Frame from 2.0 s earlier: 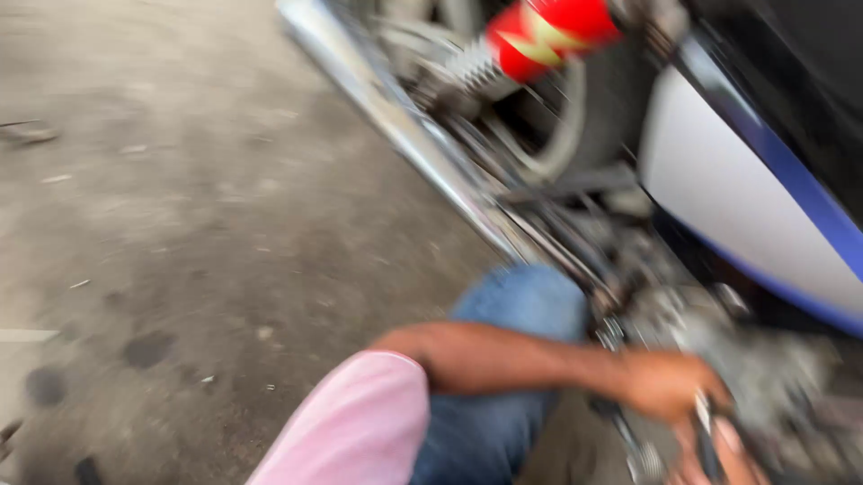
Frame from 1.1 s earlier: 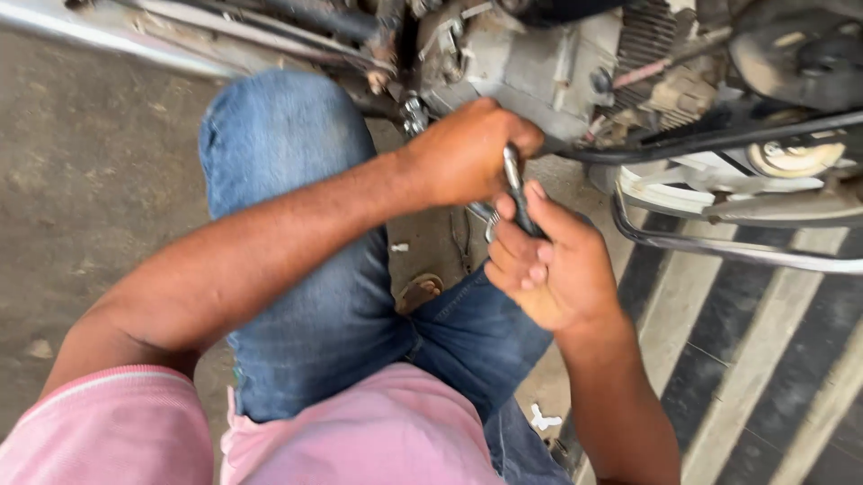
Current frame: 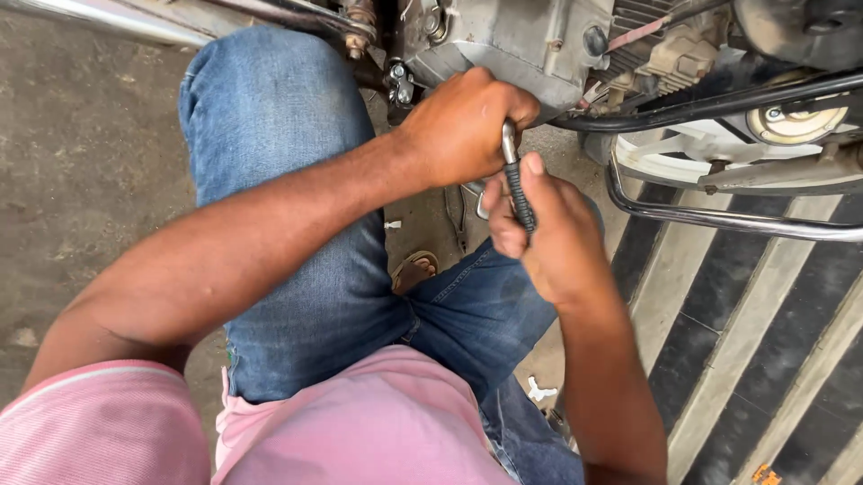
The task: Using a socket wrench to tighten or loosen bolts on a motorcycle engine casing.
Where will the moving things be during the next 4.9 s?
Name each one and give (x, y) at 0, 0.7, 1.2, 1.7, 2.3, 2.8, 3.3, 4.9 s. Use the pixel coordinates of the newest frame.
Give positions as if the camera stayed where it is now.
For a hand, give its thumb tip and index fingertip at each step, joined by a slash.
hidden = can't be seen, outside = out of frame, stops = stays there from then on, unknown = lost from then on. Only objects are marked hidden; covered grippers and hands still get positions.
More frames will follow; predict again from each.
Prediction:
metal wrench with black ribbed grip: (512, 170) (516, 149) (510, 141) (516, 126) (501, 123) (501, 123) (510, 125) hidden
left hand: (509, 141)/(502, 136) (507, 119)/(502, 105) (501, 106)/(491, 104) (509, 96)/(504, 84) (492, 98)/(495, 82) (504, 96)/(501, 81) (498, 108)/(501, 83) unknown
right hand: (538, 161)/(493, 201) (538, 144)/(509, 182) (488, 168)/(511, 156) (547, 123)/(510, 161) (469, 129)/(504, 128) (523, 105)/(498, 141) (508, 142)/(490, 148) unknown

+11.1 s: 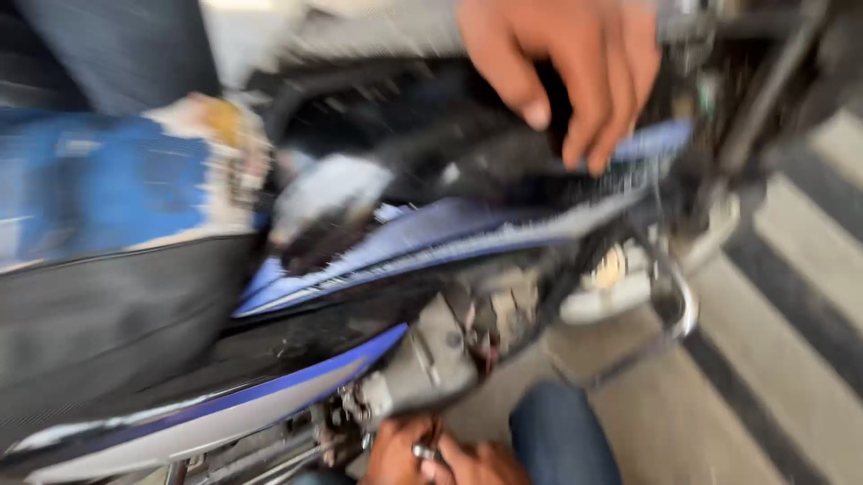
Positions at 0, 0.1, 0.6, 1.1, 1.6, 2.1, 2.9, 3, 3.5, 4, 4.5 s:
metal wrench with black ribbed grip: (426, 453) (436, 453) (463, 453) (460, 449) (452, 447) (454, 430) (459, 431) (455, 427) (446, 425) (449, 428) (441, 421)
left hand: (439, 441)/(438, 432) (450, 439)/(444, 434) (481, 446)/(461, 431) (464, 428)/(459, 427) (471, 424)/(456, 432) (456, 412)/(448, 413) (454, 396)/(448, 404) (453, 389)/(445, 404) (448, 376)/(432, 397) (442, 379)/(429, 403) (449, 389)/(436, 402)

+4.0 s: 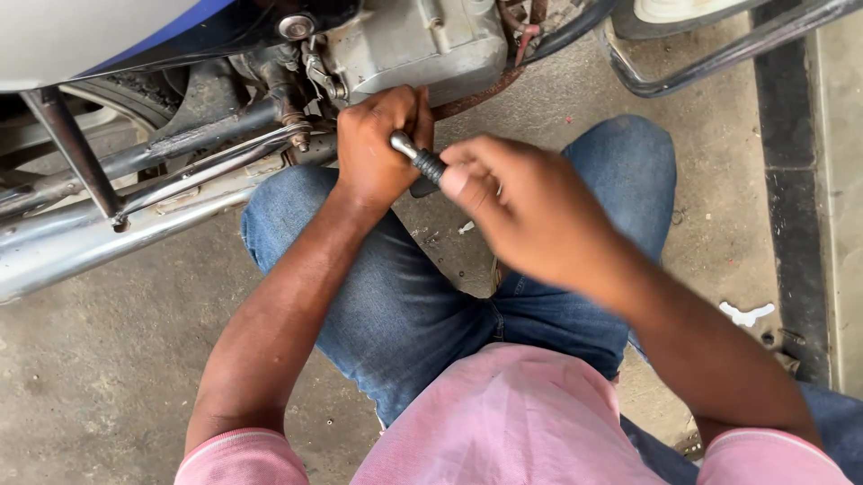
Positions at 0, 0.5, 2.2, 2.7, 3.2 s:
metal wrench with black ribbed grip: (425, 162) (414, 153) hidden hidden (371, 178)
left hand: (424, 97)/(401, 128) (433, 112)/(412, 127) (412, 110)/(390, 120) (403, 89)/(397, 90) (391, 155)/(375, 165)
right hand: (446, 174)/(442, 169) (407, 163)/(430, 140) unknown

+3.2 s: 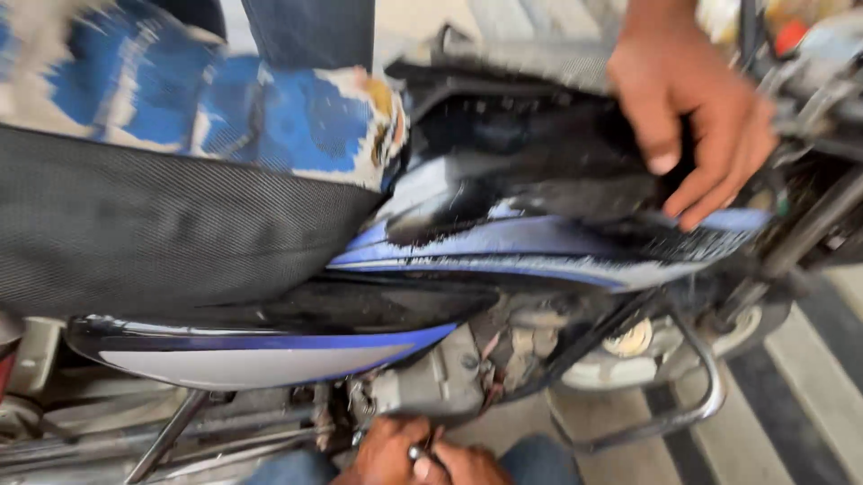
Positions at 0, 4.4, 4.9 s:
metal wrench with black ribbed grip: (419, 454) (448, 430) (471, 408)
right hand: (425, 468)/(438, 470) (456, 436)/(452, 428) (475, 415)/(477, 438)

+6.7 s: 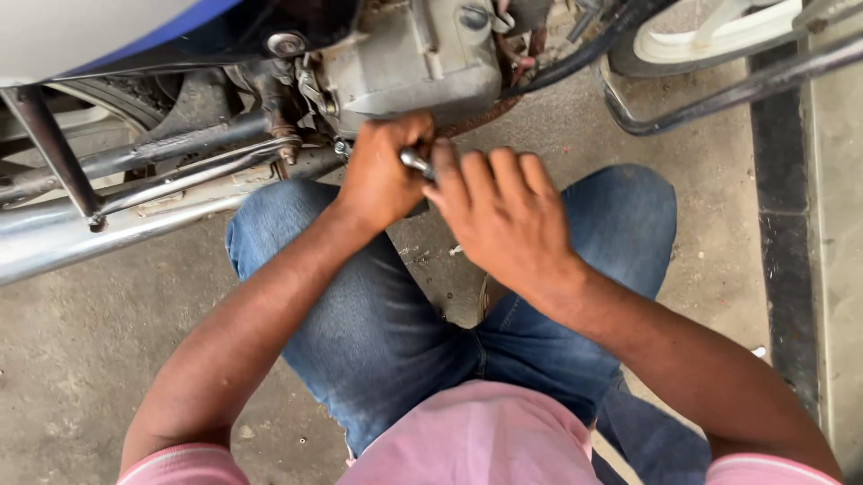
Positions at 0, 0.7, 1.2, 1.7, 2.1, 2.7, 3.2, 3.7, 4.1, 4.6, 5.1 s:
metal wrench with black ribbed grip: (421, 166) (430, 176) (404, 186) (436, 195) (434, 202) (436, 209) (447, 216) (457, 210) (433, 189) (414, 168) (449, 193)
left hand: (437, 144)/(418, 146) (436, 190)/(431, 172) (437, 192)/(426, 175) (463, 213)/(433, 182) (431, 201)/(423, 189) (441, 217)/(449, 196) (450, 210)/(448, 202) (456, 207)/(451, 185) (449, 201)/(447, 183) (448, 203)/(441, 183) (435, 202)/(430, 187)
right hand: (427, 193)/(446, 143) (428, 186)/(449, 162) (414, 196)/(435, 214) (422, 168)/(454, 212) (483, 160)/(462, 201) (466, 161)/(416, 143) (501, 138)/(427, 156) (446, 324)/(435, 236) (448, 199)/(440, 145) (480, 182)/(460, 203) (472, 189)/(483, 158)

